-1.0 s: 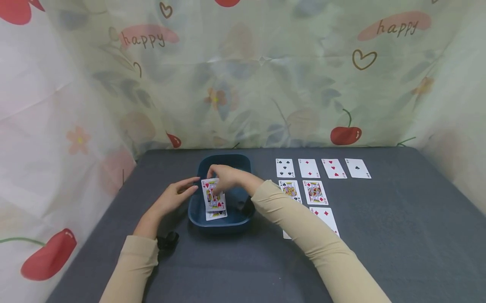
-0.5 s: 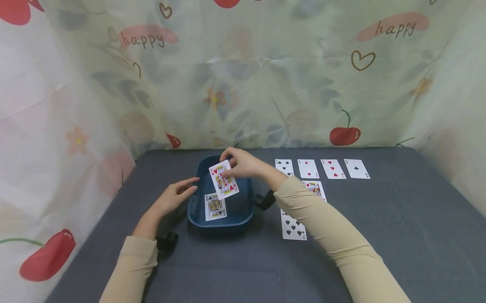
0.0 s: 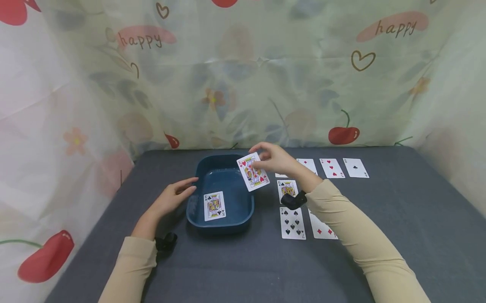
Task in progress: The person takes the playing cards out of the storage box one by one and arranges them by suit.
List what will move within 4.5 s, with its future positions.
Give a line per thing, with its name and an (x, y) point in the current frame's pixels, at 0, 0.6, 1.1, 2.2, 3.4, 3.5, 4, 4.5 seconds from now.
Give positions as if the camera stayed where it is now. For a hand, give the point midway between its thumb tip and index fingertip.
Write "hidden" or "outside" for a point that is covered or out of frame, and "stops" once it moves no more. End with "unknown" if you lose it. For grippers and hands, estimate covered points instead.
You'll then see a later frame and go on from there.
king of hearts card: (253, 172) (306, 174) (334, 182) (343, 193) stops
right hand: (251, 159) (304, 161) (332, 168) (341, 182) (278, 169) (268, 169) (231, 173) (214, 174)

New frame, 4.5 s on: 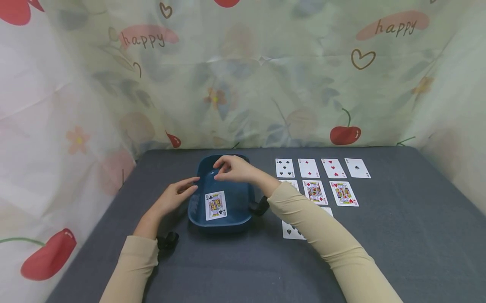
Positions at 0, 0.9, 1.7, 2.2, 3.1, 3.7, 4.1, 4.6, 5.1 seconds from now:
king of clubs card: (216, 205) (216, 206) (214, 209) (212, 201) (254, 172) (306, 171) (341, 172) (368, 186) (371, 191)
right hand: (216, 172) (214, 193) (216, 198) (214, 189) (254, 159) (305, 158) (339, 162) (363, 175) (366, 181)

